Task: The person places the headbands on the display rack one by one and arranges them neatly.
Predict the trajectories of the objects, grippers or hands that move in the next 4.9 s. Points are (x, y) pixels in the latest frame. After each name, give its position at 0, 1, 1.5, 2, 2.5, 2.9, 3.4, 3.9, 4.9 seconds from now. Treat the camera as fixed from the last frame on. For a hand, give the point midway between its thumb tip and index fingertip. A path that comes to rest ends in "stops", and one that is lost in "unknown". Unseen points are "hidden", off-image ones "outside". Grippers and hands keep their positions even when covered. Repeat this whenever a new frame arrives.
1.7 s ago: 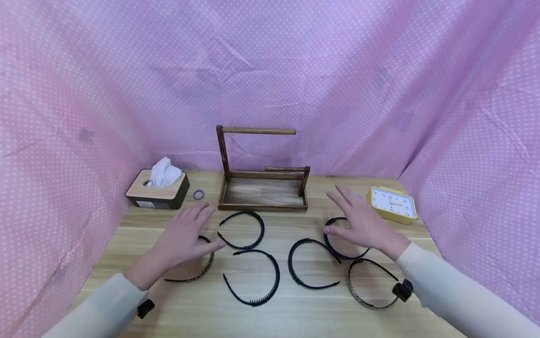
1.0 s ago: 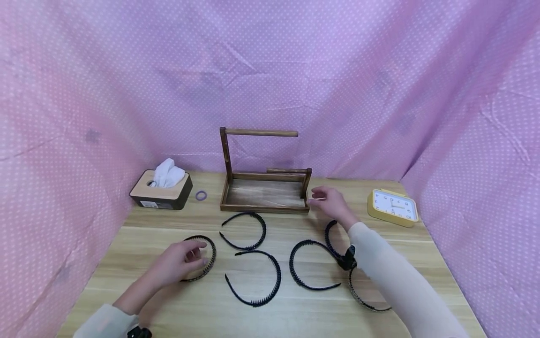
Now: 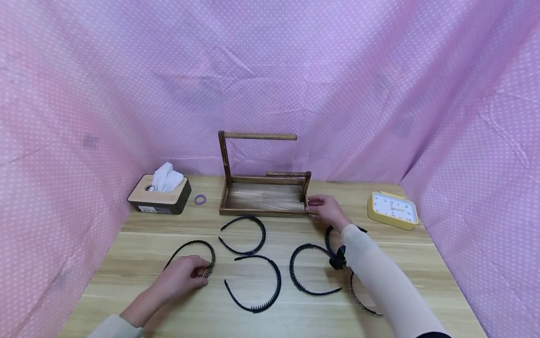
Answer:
black headband with pink beads: (213, 256) (211, 233) (215, 203) (249, 177) (282, 180) (297, 181) (302, 182) stops
left hand: (205, 278) (200, 262) (208, 230) (246, 197) (280, 193) (294, 194) (300, 195) (301, 195) (255, 206)

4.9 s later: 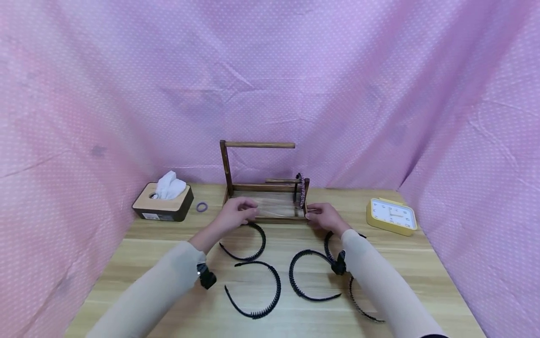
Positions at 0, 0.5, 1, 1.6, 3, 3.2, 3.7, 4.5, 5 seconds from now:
black toothed headband: (278, 288) (278, 288) (278, 288) (278, 286) (280, 282) (279, 273) (261, 222) (273, 185) (288, 187)
left hand: (254, 211) (252, 270) (261, 307) (264, 317) (263, 311) (262, 304) (250, 249) (270, 193) (287, 192)

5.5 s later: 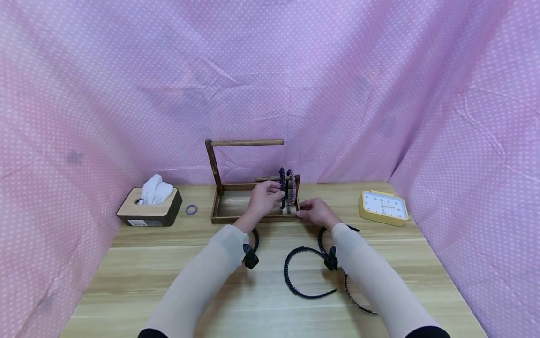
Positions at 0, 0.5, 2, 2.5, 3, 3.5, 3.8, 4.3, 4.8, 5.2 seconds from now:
dark toothed headband: (256, 239) (256, 239) (256, 239) (256, 240) (256, 239) (253, 238) (244, 233) (244, 226) (239, 200) (242, 189)
left hand: (281, 190) (281, 190) (244, 256) (248, 259) (248, 261) (243, 259) (236, 253) (229, 236) (230, 213) (238, 198)

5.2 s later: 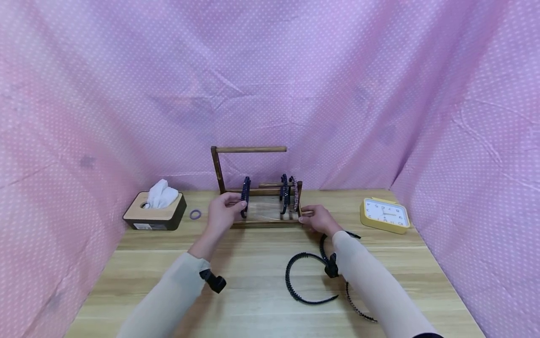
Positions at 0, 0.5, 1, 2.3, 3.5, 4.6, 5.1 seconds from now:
dark toothed headband: (246, 193) (268, 191) (274, 191) stops
left hand: (241, 202) (266, 197) (273, 198) (216, 203) (214, 219) stops
right hand: (299, 216) (299, 216) (299, 216) (298, 216) (299, 216) (353, 275) (361, 309)

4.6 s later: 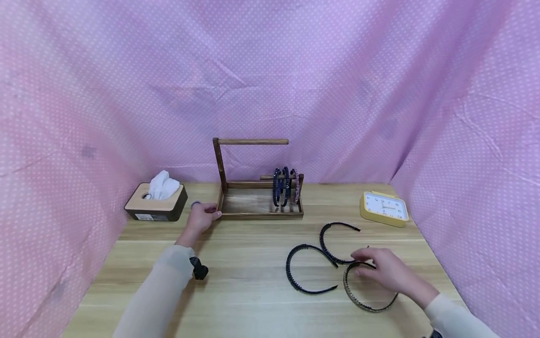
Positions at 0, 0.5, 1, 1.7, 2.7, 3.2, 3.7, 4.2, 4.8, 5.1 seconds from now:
black headband with pale beads: (346, 285) (346, 283) (345, 283) (345, 282) (357, 235) (333, 176) (307, 144) (279, 139) (241, 146) (231, 145)
right hand: (352, 267) (359, 300) (356, 306) (355, 309) (369, 253) (339, 190) (310, 152) (280, 146) (241, 151) (230, 154)

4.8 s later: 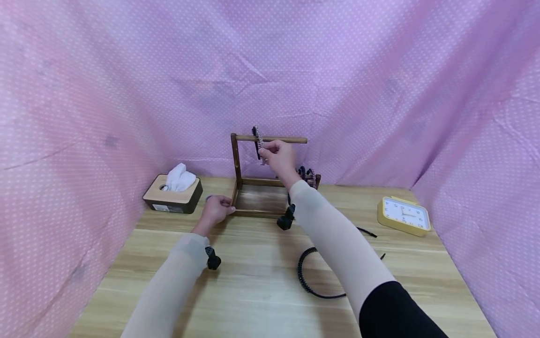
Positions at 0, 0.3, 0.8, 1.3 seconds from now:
black headband with pale beads: (258, 143) (248, 141) (243, 144) (240, 144)
right hand: (258, 149) (247, 151) (239, 153) (238, 152)

